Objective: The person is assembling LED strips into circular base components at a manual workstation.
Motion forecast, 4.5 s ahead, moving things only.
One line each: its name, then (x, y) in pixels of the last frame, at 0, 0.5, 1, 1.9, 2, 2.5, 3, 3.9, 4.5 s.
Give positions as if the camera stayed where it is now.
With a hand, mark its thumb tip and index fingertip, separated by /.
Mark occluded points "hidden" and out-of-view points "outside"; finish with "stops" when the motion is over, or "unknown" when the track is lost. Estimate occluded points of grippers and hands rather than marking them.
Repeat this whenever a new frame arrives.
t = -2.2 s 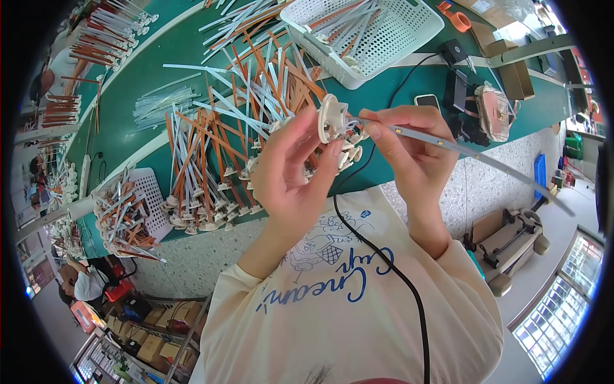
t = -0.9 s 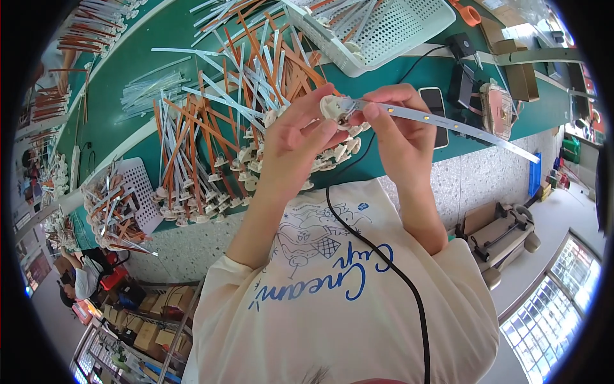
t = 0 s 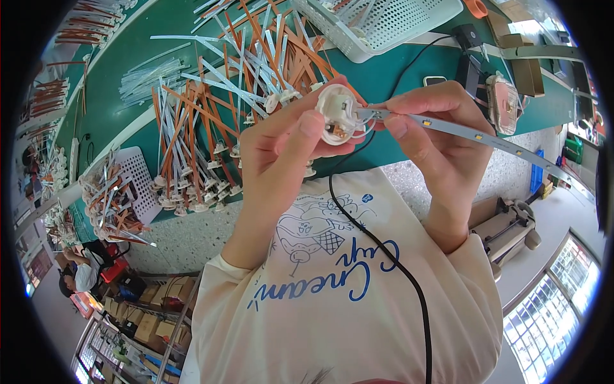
LED strip with round white base: (451, 129) (456, 144) (461, 156) (455, 142) (451, 126) (461, 125) (462, 115) hidden hidden
LED strip with round white base: hidden hidden hidden hidden hidden hidden hidden (322, 62) (388, 24)
left hand: (308, 113)/(334, 84) (337, 133)/(343, 104) (340, 130)/(338, 105) (338, 123)/(333, 101) (344, 127)/(342, 97) (343, 134)/(343, 96) (345, 126)/(351, 91) (242, 146)/(233, 129) (237, 144)/(230, 129)
right hand: (394, 128)/(404, 106) (392, 136)/(407, 117) (394, 132)/(403, 118) (387, 125)/(393, 107) (393, 112)/(398, 96) (419, 104)/(413, 94) (402, 91)/(401, 82) (341, 98)/(348, 90) (390, 60)/(388, 57)

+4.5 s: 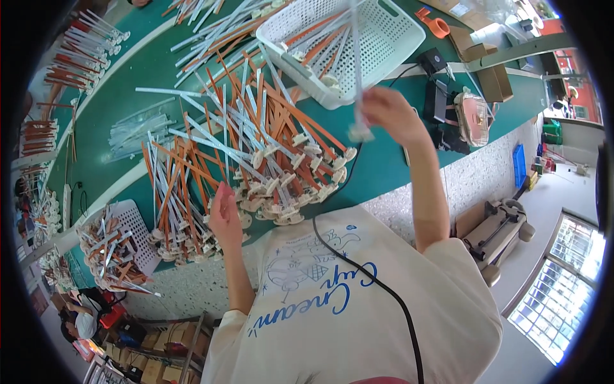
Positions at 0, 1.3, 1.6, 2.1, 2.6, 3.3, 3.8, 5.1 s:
orange-backed LED strip with round base: (315, 127) (302, 120) (322, 139) (359, 42) (351, 47) hidden hidden hidden
LED strip with loose wired base: hidden hidden hidden hidden hidden (330, 36) (310, 61) (396, 171)
left hand: (230, 198)/(222, 183) (231, 197)/(221, 183) (228, 199)/(218, 185) (222, 197)/(212, 185) (221, 191)/(211, 178) (229, 175)/(220, 162) (294, 99)/(286, 83) (301, 198)/(253, 152)
right hand: (362, 107)/(360, 104) (317, 138)/(316, 130) (343, 153)/(343, 149) (338, 48)/(338, 48) (309, 52)/(315, 55) (329, 35)/(339, 40) (314, 88)/(326, 79) (346, 179)/(363, 156)

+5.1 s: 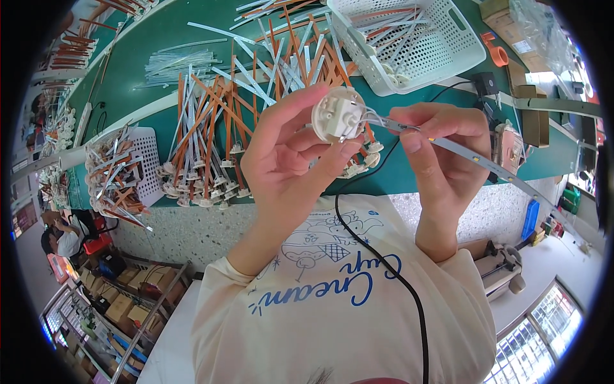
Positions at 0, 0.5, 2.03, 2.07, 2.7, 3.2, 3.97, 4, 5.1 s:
LED strip with loose wired base: (456, 148) (461, 146) (453, 152) (452, 146) (464, 149) (466, 157) (466, 154) (465, 157) (449, 83)
left hand: (349, 151)/(317, 86) (330, 145)/(331, 105) (381, 173)/(364, 87) (382, 173)/(366, 90) (360, 138)/(392, 115) (342, 120)/(367, 97) (353, 123)/(374, 105) (354, 124)/(375, 102) (364, 119)/(357, 81)
right hand: (404, 142)/(429, 122) (429, 150)/(452, 132) (481, 138)/(470, 113) (484, 132)/(469, 109) (479, 152)/(461, 117) (419, 149)/(432, 130) (426, 140)/(440, 122) (426, 140)/(440, 122) (403, 77)/(406, 74)

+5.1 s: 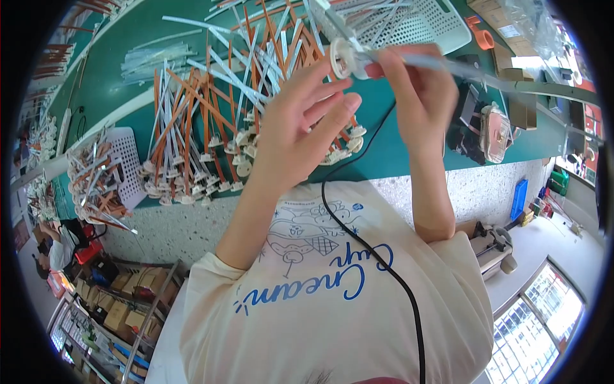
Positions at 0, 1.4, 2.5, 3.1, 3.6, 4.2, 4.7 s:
orange-backed LED strip with round base: hidden (401, 12) (379, 33) stops
LED strip with round white base: hidden hidden (332, 57) (377, 1) outside stops
LED strip with round white base: hidden hidden hidden (370, 104) (368, 109) (454, 33) hidden
left hand: (347, 102)/(337, 63) (221, 143)/(213, 128) (224, 147)/(216, 133) (218, 146)/(210, 132) (220, 142)/(212, 130) (216, 147)/(210, 133) (217, 149)/(210, 137)
right hand: (387, 58)/(391, 54) (379, 44)/(380, 40) (350, 94)/(356, 91) (376, 6)/(374, 13) (350, 119)/(347, 111) (439, 30)/(426, 30) (331, 47)/(333, 28)

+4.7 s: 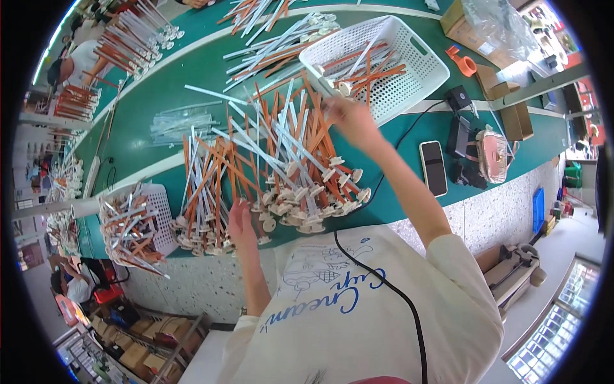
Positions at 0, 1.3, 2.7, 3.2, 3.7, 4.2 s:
left hand: (244, 209)/(237, 199) (241, 209)/(234, 198) (268, 160)/(264, 147) (329, 57)/(323, 47) (348, 73)/(343, 61) (346, 67)/(340, 65)
right hand: (330, 113)/(329, 96) (338, 153)/(338, 140) (427, 134)/(424, 127) (424, 119)/(420, 112) (437, 88)/(433, 83) (422, 62)/(423, 59)

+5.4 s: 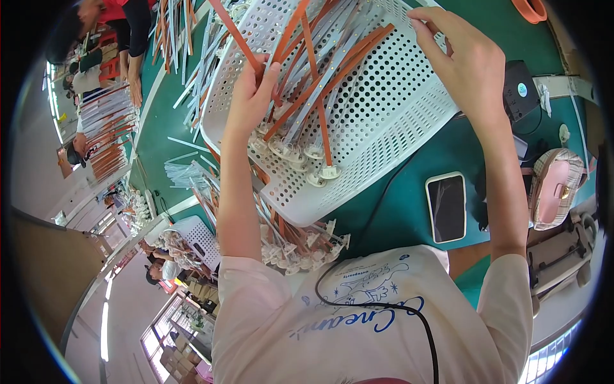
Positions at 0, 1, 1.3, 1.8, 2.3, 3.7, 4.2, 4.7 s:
orange-backed LED strip with round base: (240, 40) (396, 97) (389, 118) stops
white perforated plastic basket: (331, 96) (327, 94) (335, 88) (336, 84) (340, 86) stops
left hand: (280, 69)/(277, 63) (351, 134)/(346, 125) (318, 115)/(312, 88) (322, 26)/(326, 14) (318, 32)/(322, 21) (312, 40)/(325, 31) (310, 40)/(329, 27) (306, 41)/(308, 35)
right hand: (456, 37)/(456, 27) (433, 15)/outside (453, 37)/(446, 10) (450, 38)/(442, 11) (452, 41)/(445, 16) (454, 40)/(445, 17) unknown

